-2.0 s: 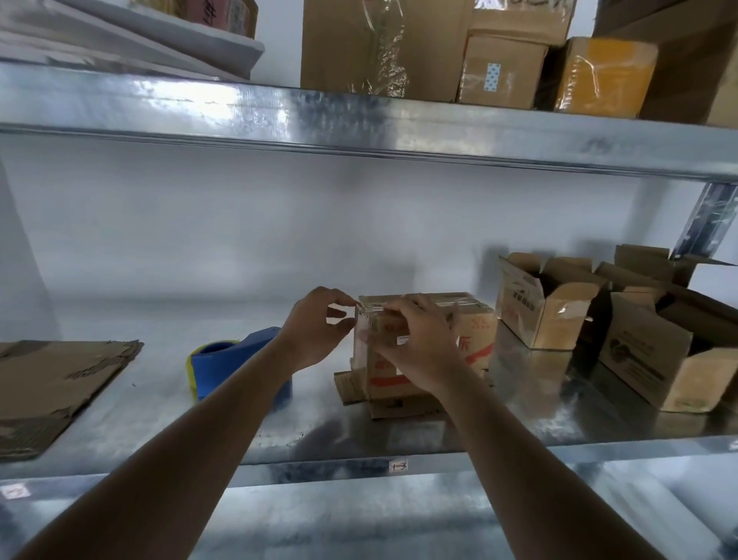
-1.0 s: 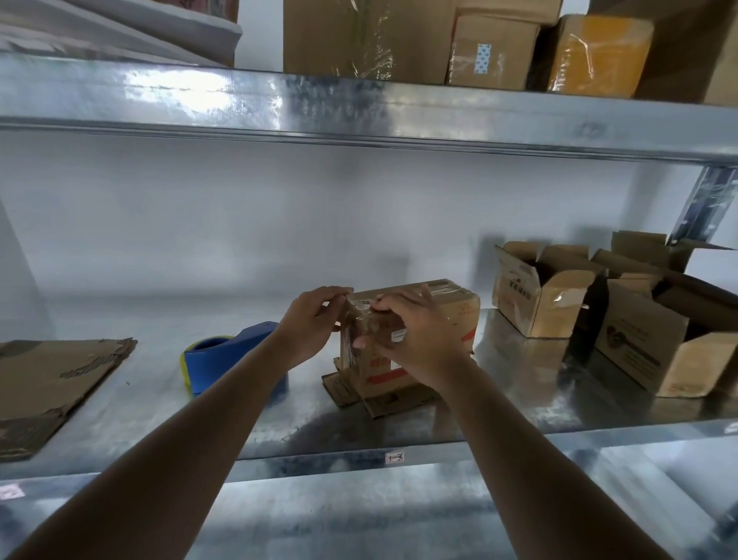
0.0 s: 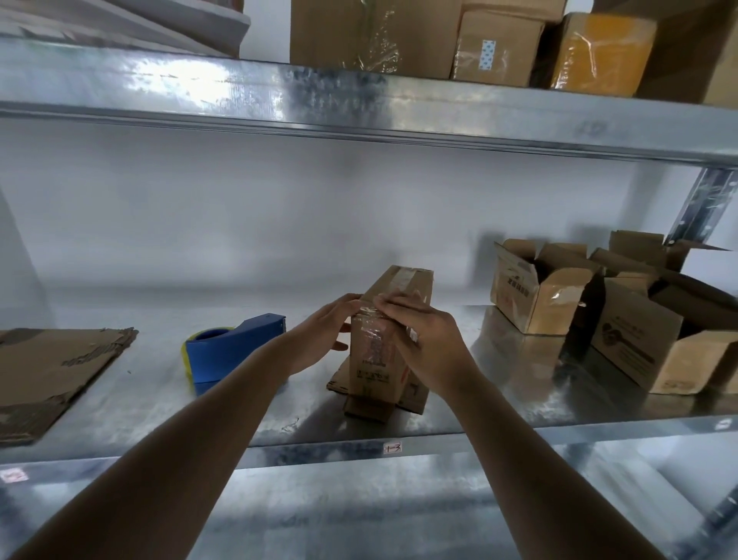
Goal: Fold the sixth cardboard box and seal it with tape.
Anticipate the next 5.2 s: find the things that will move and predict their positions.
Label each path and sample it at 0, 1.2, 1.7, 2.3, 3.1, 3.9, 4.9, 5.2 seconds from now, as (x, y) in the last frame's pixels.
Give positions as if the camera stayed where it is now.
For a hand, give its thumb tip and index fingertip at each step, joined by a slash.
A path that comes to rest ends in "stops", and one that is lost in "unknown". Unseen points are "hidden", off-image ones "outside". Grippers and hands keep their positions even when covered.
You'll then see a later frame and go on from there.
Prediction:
small cardboard box with red stripe: (387, 341) (398, 344) (400, 343) (406, 317) (403, 322) (406, 337) (419, 334) (419, 336)
left hand: (362, 298)/(375, 302) (365, 301)/(374, 275) (376, 332)/(379, 279) (362, 336)/(351, 310) (373, 315)/(378, 310) (398, 301)/(372, 316) (422, 330)/(399, 301) (424, 333)/(403, 294)
right hand: (385, 319)/(380, 294) (432, 315)/(414, 307) (411, 320)/(415, 313) (436, 302)/(468, 281) (449, 299)/(442, 333) (425, 308)/(429, 322) (435, 273)/(433, 260) (422, 274)/(423, 260)

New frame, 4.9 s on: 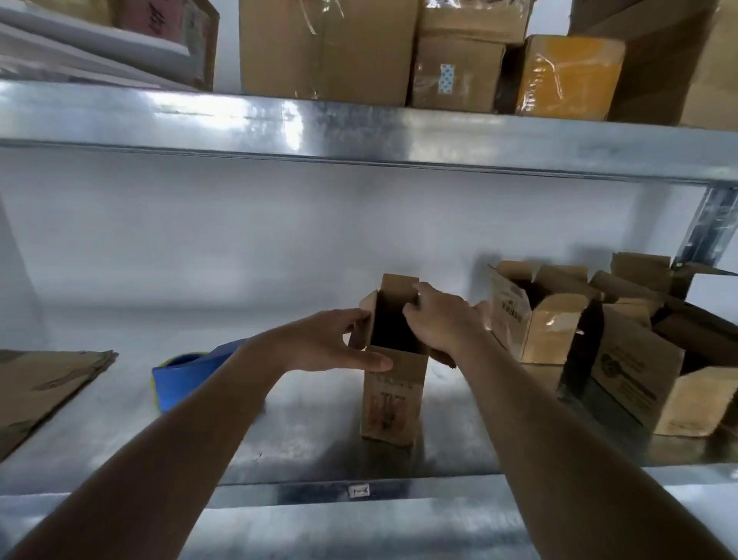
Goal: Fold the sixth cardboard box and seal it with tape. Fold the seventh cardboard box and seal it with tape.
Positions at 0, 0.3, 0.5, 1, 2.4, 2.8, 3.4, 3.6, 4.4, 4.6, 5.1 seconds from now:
small cardboard box with red stripe: (394, 364) (395, 366) (398, 369) (411, 371) (651, 403) (654, 388) (643, 382) (641, 380) (641, 380) (641, 380) hidden
left hand: (390, 362)/(375, 329) (393, 365)/(379, 320) (398, 367)/(381, 325) (410, 361)/(396, 340) (712, 401)/(642, 363) (687, 391)/(644, 362) (684, 374)/(605, 330) (703, 366)/(625, 336) (565, 475)/(505, 393) outside/(322, 465) outside
right hand: (412, 299)/(413, 285) (401, 299)/(406, 284) (400, 303)/(406, 292) (429, 325)/(429, 347) (684, 363)/(651, 364) (684, 354)/(664, 345) (674, 350)/(653, 348) (688, 351)/(673, 356) (592, 454)/(532, 404) (416, 536)/(385, 477) outside

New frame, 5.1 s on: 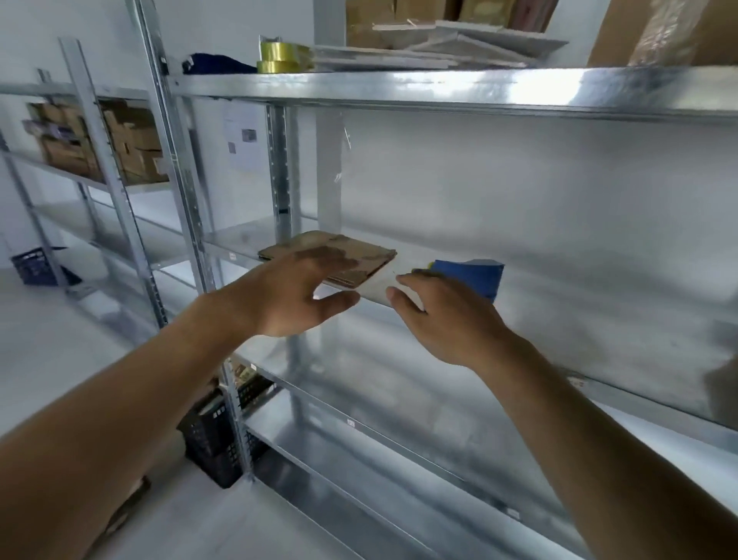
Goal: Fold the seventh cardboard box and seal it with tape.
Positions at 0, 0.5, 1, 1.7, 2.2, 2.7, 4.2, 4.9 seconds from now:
plain cardboard box with torn patches: (332, 254) (332, 254) (332, 254) (321, 259) (335, 244) (357, 217) (360, 239) (356, 237)
left hand: (353, 292)/(366, 258) (320, 252)/(321, 236) (316, 250)/(318, 235) (308, 245)/(311, 232) (324, 229)/(310, 193) (331, 212)/(318, 156) (348, 195)/(357, 191) (343, 212)/(356, 196)
right hand: (393, 287)/(400, 286) (349, 251)/(358, 256) (345, 250)/(359, 255) (351, 238)/(387, 243) (386, 223)/(411, 213) (398, 202)/(423, 191) (423, 204)/(421, 192) (411, 203)/(416, 199)

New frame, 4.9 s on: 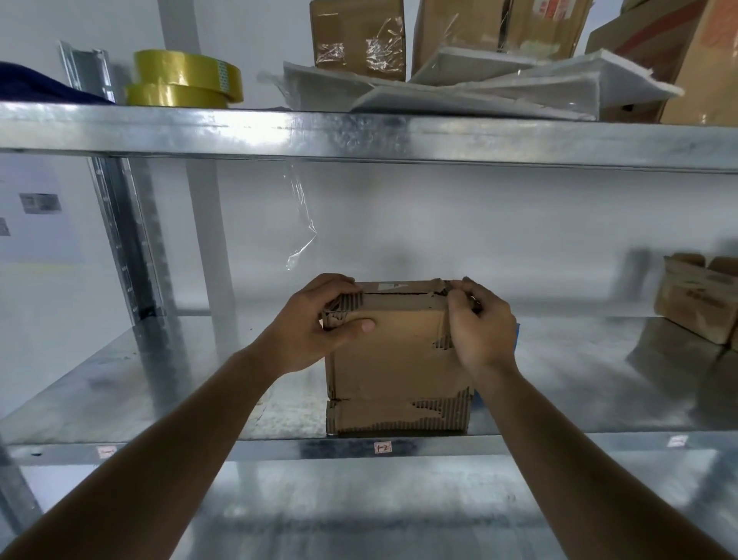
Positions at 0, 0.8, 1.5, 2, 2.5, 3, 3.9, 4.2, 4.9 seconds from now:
plain cardboard box with torn patches: (398, 358) (532, 397) (694, 362) (656, 345) (683, 352) (657, 347) (629, 346) (619, 339) (618, 353)
left hand: (369, 325)/(365, 292) (503, 350)/(486, 310) (685, 324)/(646, 284) (651, 308)/(622, 281) (675, 325)/(634, 297) (627, 320)/(598, 296) (595, 317)/(594, 294) (588, 307)/(587, 287) (613, 325)/(587, 302)
right hand: (462, 290)/(453, 281) (618, 312)/(600, 305) outside (714, 291)/(696, 278) (725, 297)/(706, 287) (730, 311)/(682, 327) (677, 336)/(674, 357) (683, 337)/(656, 358) (675, 362)/(685, 367)

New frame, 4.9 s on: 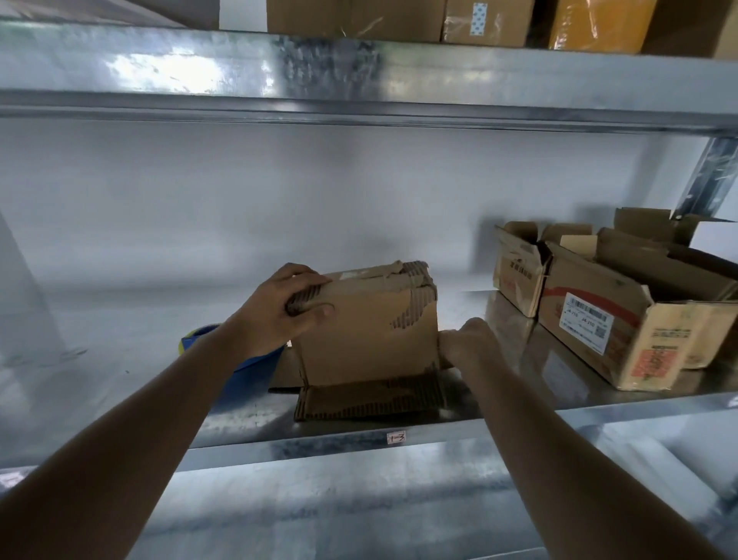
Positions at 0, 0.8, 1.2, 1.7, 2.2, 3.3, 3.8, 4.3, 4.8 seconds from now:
blue tape dispenser: (219, 346) (219, 346) (219, 346) (233, 341) (235, 278) (320, 242) (343, 242) (334, 234) (273, 235)
left hand: (328, 309)/(330, 282) (336, 291)/(345, 290) (274, 314)/(275, 295) (251, 344)/(222, 342) (238, 303)/(225, 295) (309, 273)/(312, 244) (327, 256)/(339, 219) (323, 224)/(338, 204) (272, 209)/(279, 200)
right hand: (440, 343)/(450, 348) (382, 285)/(381, 302) (387, 287)/(379, 288) (380, 288)/(374, 290) (383, 283)/(375, 292) (370, 268)/(371, 246) (398, 256)/(397, 267) (401, 255)/(392, 276) (397, 257)/(399, 280)

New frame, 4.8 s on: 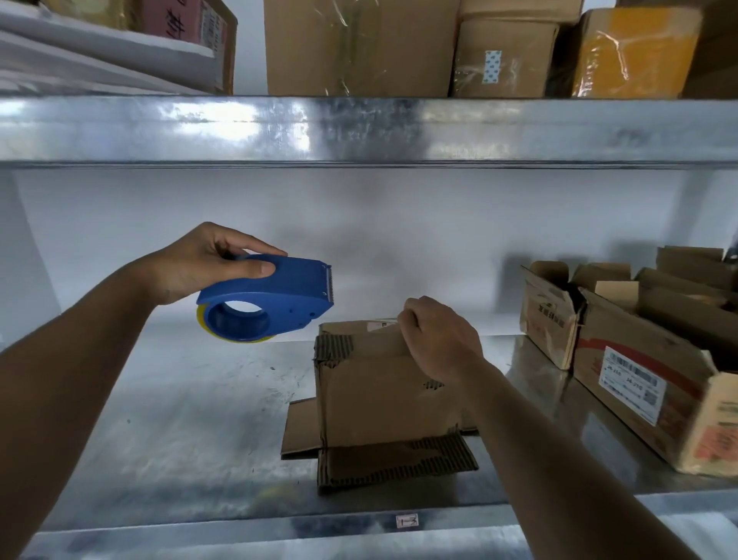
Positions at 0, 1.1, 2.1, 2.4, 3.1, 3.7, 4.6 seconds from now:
plain cardboard box with torn patches: (390, 398) (390, 398) (390, 398) (390, 398) (390, 398) (393, 381) (390, 387)
blue tape dispenser: (265, 298) (321, 284) (362, 274) (346, 277) (346, 265) (321, 270) (347, 282)
left hand: (274, 262)/(284, 250) (322, 247)/(328, 243) (339, 252)/(336, 245) (326, 258)/(324, 249) (313, 234)/(312, 239) (293, 232)/(295, 239) (320, 251)/(323, 262)
right hand: (409, 308)/(411, 332) (441, 297)/(420, 314) (480, 295)/(473, 311) (479, 318)/(473, 336) (495, 265)/(482, 277) (470, 280)/(458, 301) (435, 296)/(436, 301)

